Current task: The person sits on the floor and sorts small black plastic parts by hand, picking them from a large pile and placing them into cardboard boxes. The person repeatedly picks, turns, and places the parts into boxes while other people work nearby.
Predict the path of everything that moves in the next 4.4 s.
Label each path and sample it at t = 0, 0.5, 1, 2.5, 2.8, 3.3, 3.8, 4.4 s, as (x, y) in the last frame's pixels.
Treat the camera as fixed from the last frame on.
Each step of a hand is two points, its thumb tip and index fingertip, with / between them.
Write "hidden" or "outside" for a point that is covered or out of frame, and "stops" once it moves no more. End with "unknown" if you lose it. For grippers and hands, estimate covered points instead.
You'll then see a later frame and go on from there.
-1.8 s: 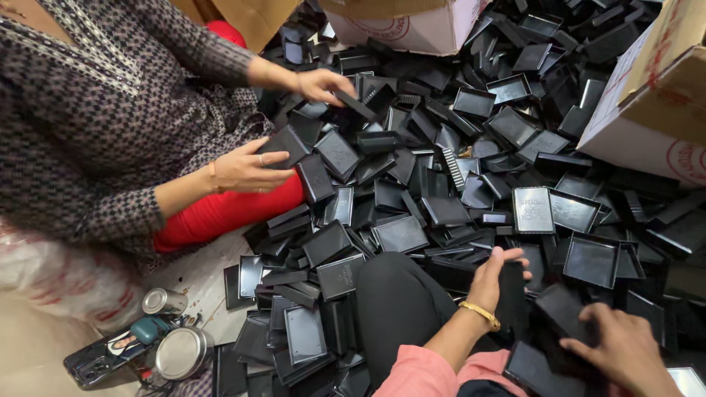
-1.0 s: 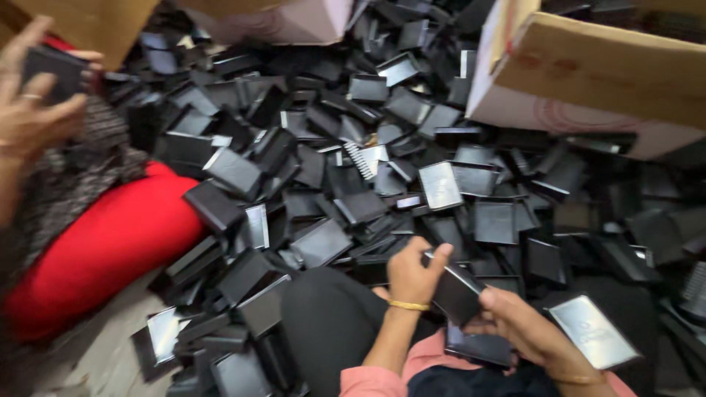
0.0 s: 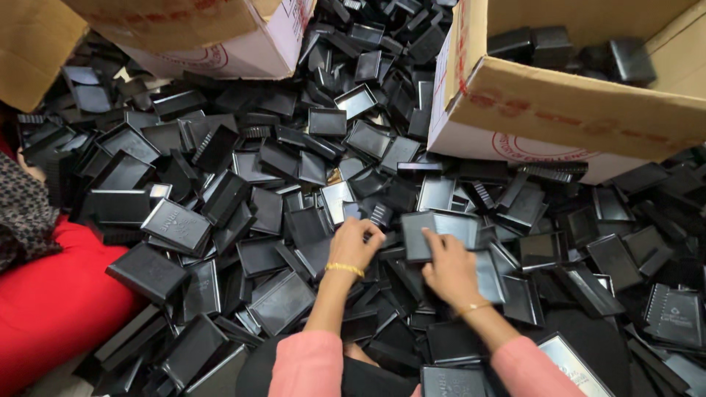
shiny black plastic case half: (419, 236) (464, 303) (459, 295) (418, 309) (420, 317) (547, 122) hidden hidden
black plastic case half: hidden hidden hidden hidden hidden hidden (375, 260) (421, 306)
ribbed black plastic lid: hidden hidden hidden hidden hidden hidden (446, 277) (429, 295)
left hand: (384, 233)/(379, 229) (437, 298)/(451, 274) (379, 261)/(364, 230) (384, 274)/(413, 263) (408, 274)/(395, 286) (377, 262)/(362, 251) (384, 280)/(378, 266) (406, 269)/(421, 264)
right hand: (415, 258)/(419, 212) (465, 305)/(446, 271) (484, 300)/(474, 285) (420, 333)/(425, 291) (444, 335)/(428, 317) (568, 173)/(544, 173) (432, 288)/(443, 252) (425, 313)/(424, 273)

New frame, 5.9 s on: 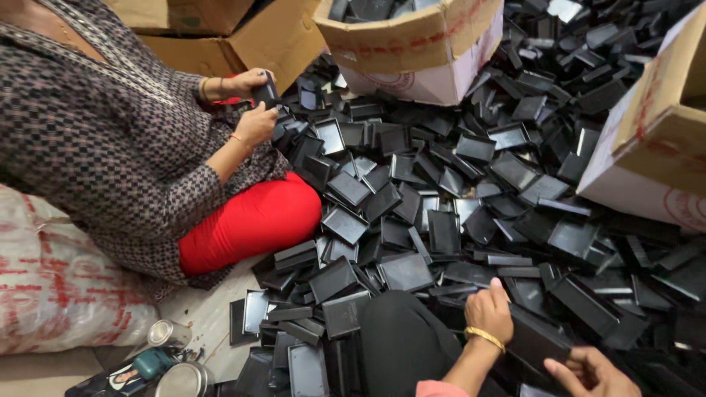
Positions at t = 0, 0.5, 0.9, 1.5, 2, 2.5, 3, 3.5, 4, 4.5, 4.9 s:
embossed black plastic lid: outside outside outside outside outside outside outside (675, 314) hidden hidden hidden
black plastic case half: hidden hidden (499, 339) (496, 356) outside outside outside (665, 312) hidden hidden hidden
black plastic case lid: hidden hidden hidden hidden hidden hidden hidden hidden (583, 311) outside outside
black plastic case half: hidden hidden hidden hidden hidden hidden hidden hidden hidden (531, 302) (552, 336)
left hand: (495, 279)/(505, 304) (500, 299)/(507, 286) (505, 319)/(509, 300) (463, 302)/(503, 307) (522, 349)/(532, 346) (558, 358)/(573, 346) outside outside outside/(547, 361) (546, 283)/(521, 285) (519, 336)/(505, 288)
right hand: (535, 346)/(550, 340) outside outside outside/(576, 376) outside/(561, 369) outside/(583, 387) outside (694, 310)/(659, 291) (544, 337)/(565, 303) outside outside

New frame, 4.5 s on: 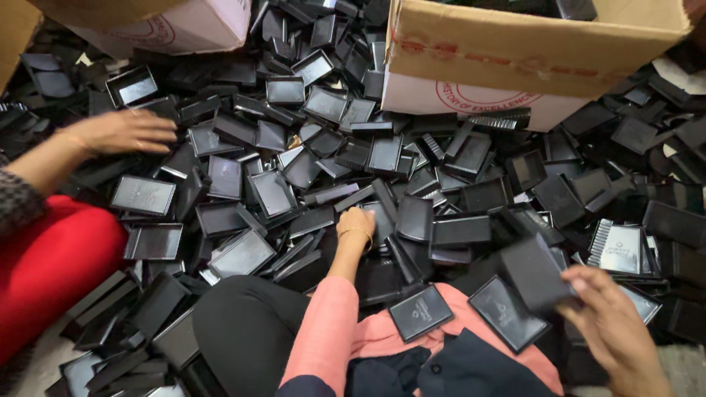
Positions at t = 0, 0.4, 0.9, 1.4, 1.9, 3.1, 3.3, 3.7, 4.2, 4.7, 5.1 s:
black plastic case lid: (537, 273) (549, 295) (403, 296) (400, 311) outside hidden hidden hidden hidden hidden hidden
black plastic case half: (375, 224) (370, 261) (394, 297) (400, 311) outside hidden hidden hidden hidden hidden hidden
ribbed black plastic case: hidden hidden hidden hidden (335, 255) (383, 288) (390, 302) (412, 219) hidden hidden hidden
black plastic case half: hidden hidden hidden hidden hidden hidden hidden hidden (416, 267) (373, 301) (363, 295)
ribbed black plastic lid: hidden hidden hidden hidden hidden hidden hidden hidden (466, 241) (540, 297) (512, 287)
left hand: (384, 201)/(369, 210) (356, 268)/(339, 227) (370, 265)/(391, 250) (397, 281)/(371, 285) (317, 262)/(316, 238) (348, 255)/(371, 239) (376, 266)/(363, 277) (353, 256)/(355, 259) (403, 254)/(398, 236) (366, 280)/(369, 262) (330, 260)/(361, 245)
right hand: (577, 283)/(567, 277) (530, 318)/(563, 277) (401, 321)/(416, 266) (411, 335)/(411, 323) (400, 218)/(391, 210) (388, 318)/(392, 276) (412, 311)/(398, 295) (445, 229)/(446, 210) (492, 260)/(499, 244) (547, 302)/(555, 281) (487, 307)/(511, 266)

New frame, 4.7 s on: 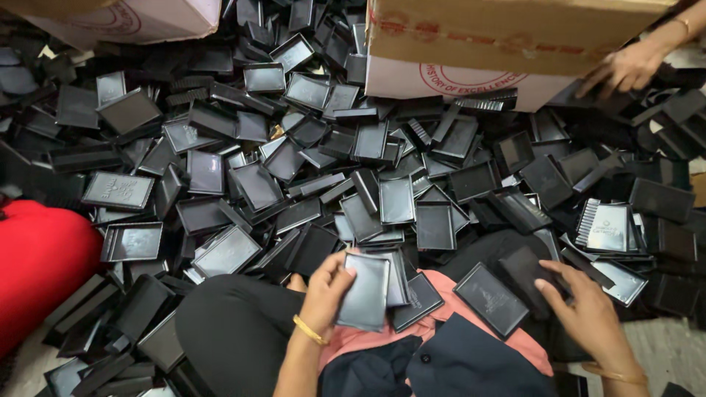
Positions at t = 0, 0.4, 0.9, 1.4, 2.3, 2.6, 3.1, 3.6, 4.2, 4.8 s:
black plastic lid with logo: (492, 300) (492, 300) (492, 300) (492, 300) (436, 264) (411, 286) (382, 316) hidden hidden hidden
black plastic case half: (364, 291) (353, 286) (400, 294) (400, 304) hidden hidden hidden hidden hidden hidden
ribbed black plastic lid: (529, 278) (502, 271) (407, 292) (400, 304) hidden hidden hidden hidden hidden hidden
black plastic case half: hidden hidden hidden hidden (401, 281) (401, 288) (376, 314) hidden hidden hidden
black plastic case lid: hidden hidden hidden hidden hidden hidden hidden hidden (413, 241) (396, 265)
left hand: (356, 270)/(359, 252) (317, 253)/(349, 235) (378, 268)/(399, 244) (389, 275)/(361, 284) (357, 242)/(397, 227) (374, 257)/(403, 241) (344, 273)/(358, 292) (396, 264)/(388, 238) (362, 248)/(369, 232) (362, 244)/(376, 239)
right hand: (537, 283)/(544, 262) (478, 292)/(500, 249) (409, 320)/(416, 268) (406, 314)/(414, 301) (445, 302)/(449, 261) (417, 321)/(425, 279) (406, 352)/(414, 329) (490, 163)/(488, 155) (417, 229)/(426, 217) (395, 273)/(408, 244)

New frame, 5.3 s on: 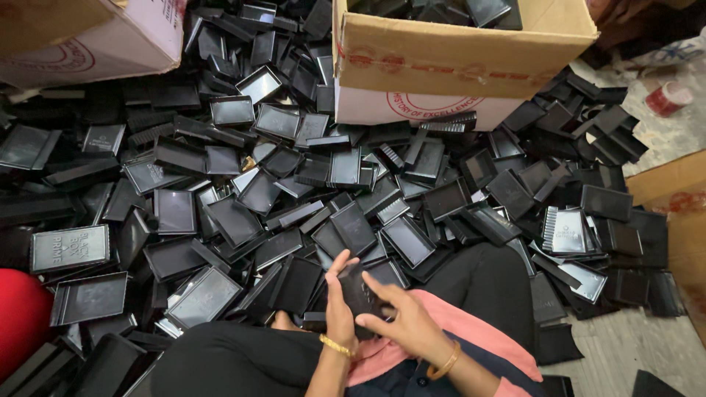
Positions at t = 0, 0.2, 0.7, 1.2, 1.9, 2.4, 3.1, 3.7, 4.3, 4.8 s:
black plastic case half: (359, 298) (374, 307) (415, 132) hidden hidden hidden hidden hidden hidden hidden
black plastic case lid: (363, 296) (374, 307) (415, 132) hidden hidden hidden hidden hidden hidden hidden
ribbed black plastic case: hidden hidden hidden (341, 239) (343, 287) (348, 285) outside hidden hidden hidden
black plastic lid with logo: hidden hidden hidden hidden hidden hidden hidden (364, 213) (462, 294) (489, 284)
left hand: (326, 274)/(347, 254) (348, 271)/(355, 273) (340, 242)/(332, 238) (340, 251)/(317, 231) (307, 260)/(328, 246) (325, 263)/(338, 248) (322, 250)/(321, 243) (312, 227)/(313, 207) (327, 287)/(327, 282) (346, 220)/(344, 189)
right hand: (362, 320)/(365, 274) (384, 301)/(370, 309) (452, 165)/(436, 169) (350, 207)/(355, 164) (349, 327)/(351, 272) (355, 310)/(353, 272) (403, 112)/(390, 107) (380, 254)/(353, 220) (480, 296)/(470, 267) (488, 319)/(486, 273)

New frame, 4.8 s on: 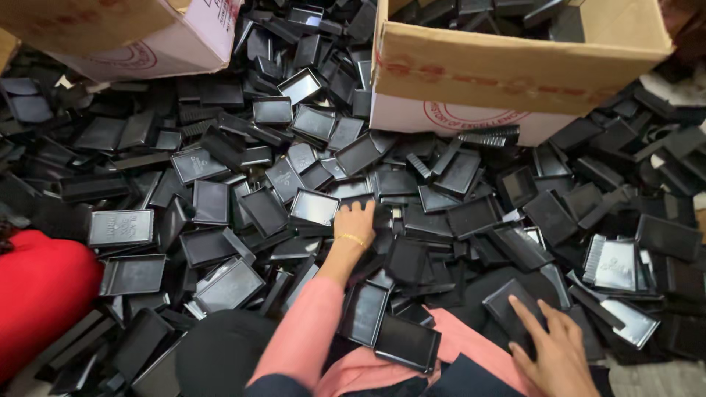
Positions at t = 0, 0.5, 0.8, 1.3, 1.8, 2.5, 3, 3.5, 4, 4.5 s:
black plastic lid with logo: (516, 311) (503, 304) stops
ribbed black plastic case: hidden (417, 328) (414, 328) (419, 359) (485, 132) hidden hidden hidden hidden hidden
ribbed black plastic case: hidden hidden hidden hidden (366, 313) (389, 302) (408, 297) (400, 328) (397, 330) (366, 363)
left hand: (371, 226)/(372, 195) (392, 306)/(398, 289) (375, 302)/(394, 285) (402, 319)/(396, 311) (354, 300)/(349, 295) (372, 330)/(363, 279) (386, 306)/(403, 303) (352, 296)/(378, 285) (351, 296)/(379, 285) (320, 318)/(336, 332)
right hand: (512, 347)/(515, 298) (410, 362)/(411, 317) (417, 354)/(445, 292) (437, 349)/(408, 340) (499, 197)/(486, 203) (418, 333)/(426, 314) (414, 336)/(422, 308) (407, 374)/(416, 328) (410, 379)/(414, 335) (385, 391)/(391, 367)

